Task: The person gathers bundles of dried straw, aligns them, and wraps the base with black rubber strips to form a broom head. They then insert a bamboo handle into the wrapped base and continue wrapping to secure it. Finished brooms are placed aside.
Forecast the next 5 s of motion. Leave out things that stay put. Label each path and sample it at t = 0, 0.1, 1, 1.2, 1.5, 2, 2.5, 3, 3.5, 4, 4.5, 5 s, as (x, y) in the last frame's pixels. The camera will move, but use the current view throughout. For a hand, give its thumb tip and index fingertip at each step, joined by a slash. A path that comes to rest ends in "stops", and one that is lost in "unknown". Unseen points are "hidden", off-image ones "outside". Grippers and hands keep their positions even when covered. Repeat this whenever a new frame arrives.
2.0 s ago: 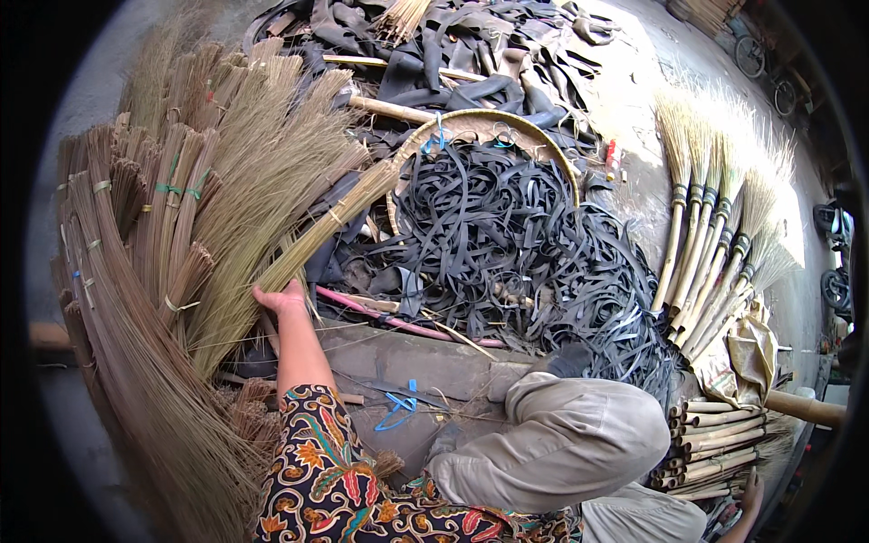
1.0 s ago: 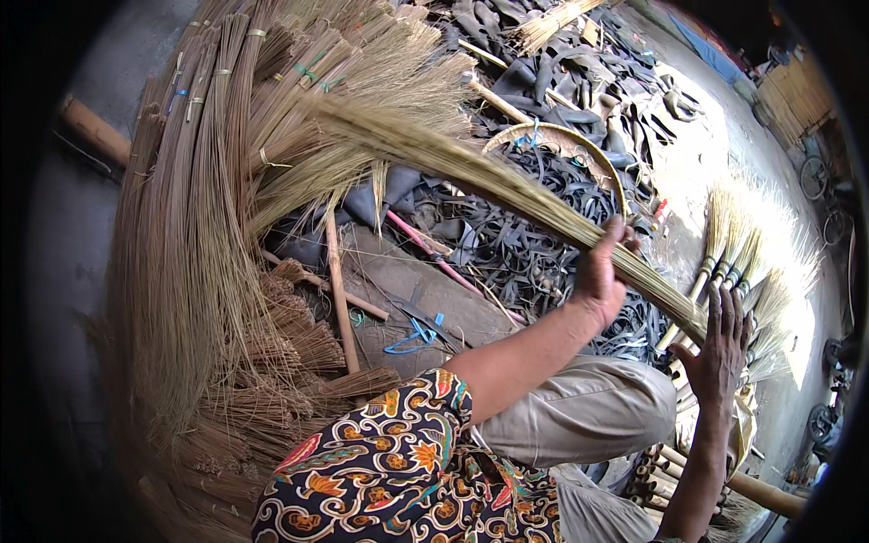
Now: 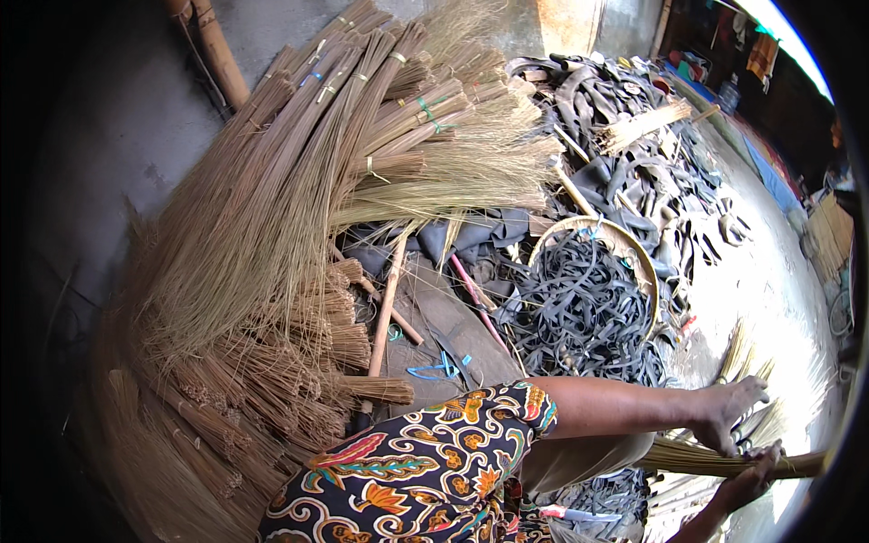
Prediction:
large bundle of green-yellow straw: (720, 464) (727, 451) (623, 236) (648, 239) (720, 277) (749, 319) (768, 303) (788, 376) (709, 542) outside outside outside
thin bundle of green-yellow straw: hidden hidden hidden hidden hidden hidden (785, 500) outside outside stops
left hand: (723, 460)/(761, 393) (704, 464)/(741, 414) (610, 301)/(599, 301) (645, 311)/(634, 313) (696, 354)/(695, 338) (711, 369)/(708, 363) (751, 343)/(742, 343) (785, 392)/(780, 396) outside outside outside outside
right hand: (773, 451)/(774, 442) (785, 449)/(783, 438) (761, 407)/(767, 405) (708, 330)/(698, 331) (698, 322)/(693, 331) (728, 350)/(724, 337) (791, 479)/(782, 478) outside outside outside outside outside

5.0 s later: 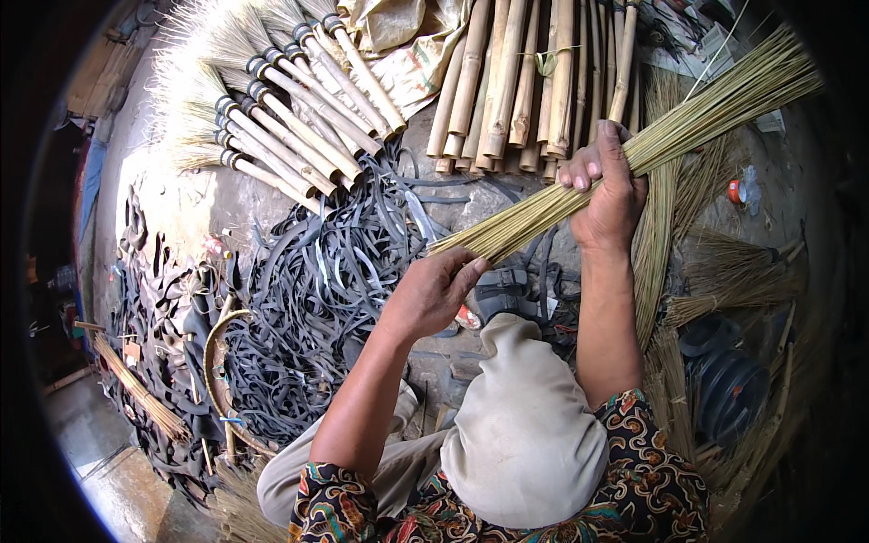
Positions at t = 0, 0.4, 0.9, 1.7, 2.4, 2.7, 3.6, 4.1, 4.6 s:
large bundle of green-yellow straw: (631, 159) (634, 156) (638, 156) (639, 173) (644, 201) (633, 177) (665, 242) (651, 232) (663, 240)
left hand: (482, 264)/(475, 272) (477, 268)/(485, 283) (480, 258)/(486, 265) (454, 212)/(454, 218) (483, 226)/(495, 234) (396, 182)/(382, 151) (620, 265)/(616, 196) (629, 257)/(616, 180) (643, 259)/(650, 201)
right hand: (612, 128)/(599, 131) (633, 126)/(611, 169) (623, 130)/(599, 170) (559, 173)/(551, 189) (570, 176)/(564, 186) (569, 161)/(562, 177) (631, 273)/(692, 163) (648, 302)/(709, 148) (726, 232)/(721, 163)

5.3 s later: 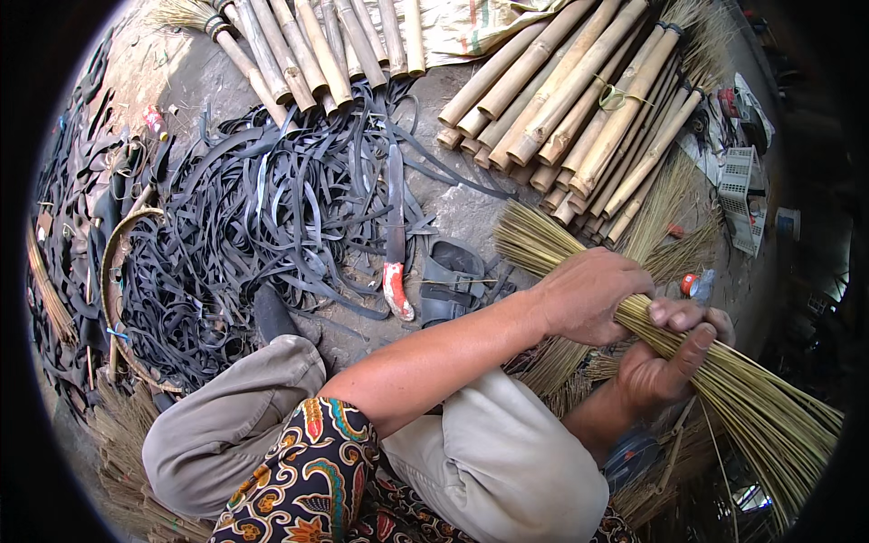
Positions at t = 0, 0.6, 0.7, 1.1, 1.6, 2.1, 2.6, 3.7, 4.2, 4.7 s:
large bundle of green-yellow straw: (679, 343) (662, 328) (668, 334) (670, 332) (517, 51) (359, 29) (328, 4) (360, 102) (184, 53) hidden
bamboo handle with sparse bristles: (665, 138) (665, 138) (665, 138) (665, 138) (665, 138) (665, 138) (665, 138) (665, 138) (665, 132) (768, 199)
left hand: (625, 329)/(638, 299) (614, 313)/(638, 276) (610, 313)/(630, 281) (609, 300)/(604, 285) (578, 142)/(552, 141) (471, 166)/(453, 171) (448, 147)/(426, 138) (384, 74)/(378, 102) (257, 71)/(255, 82) unknown
right hand: (707, 337)/(717, 309) (652, 331)/(713, 274) (665, 323)/(694, 274) (648, 296)/(653, 272) (489, 248)/(516, 216) (429, 261)/(435, 240) (424, 253)/(436, 224) (586, 186)/(523, 130) (600, 176)/(617, 187) (658, 231)/(655, 226)

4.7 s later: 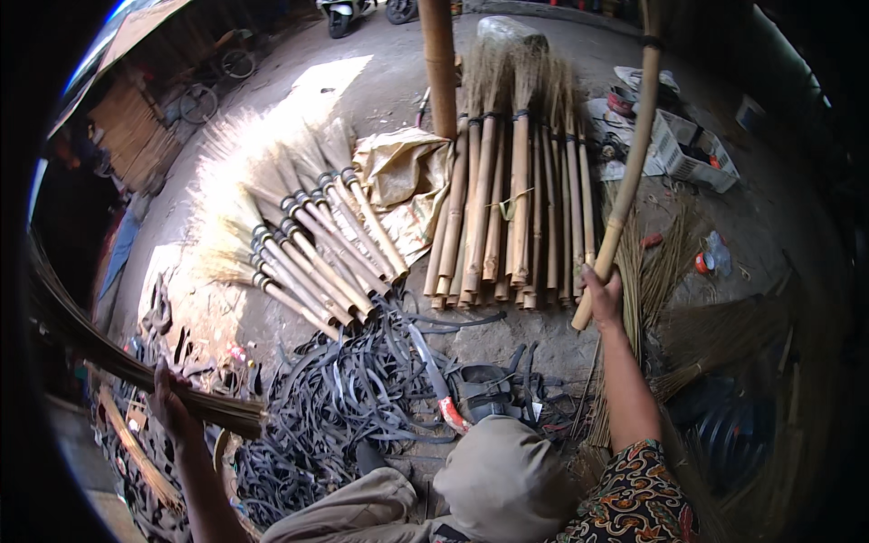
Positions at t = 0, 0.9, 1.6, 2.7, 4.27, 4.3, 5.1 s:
large bundle of green-yellow straw: (129, 369) outside (220, 451) (249, 452) (256, 439) (255, 439) (266, 433)
bamboo handle with sparse bristles: (637, 149) (342, 433) (341, 470) hidden hidden hidden hidden
left hand: (161, 363)/(167, 370) (227, 526)/(231, 528) (261, 434)/(264, 436) (271, 460)/(277, 430) (306, 430)/(299, 424) (305, 429)/(299, 423) (310, 430)/(305, 418)
right hand: (588, 259)/(593, 258) (398, 422)/(395, 406) (335, 449)/(321, 429) (332, 443)/(329, 419) (326, 450)/(323, 433) (326, 451)/(323, 435) (337, 448)/(330, 435)

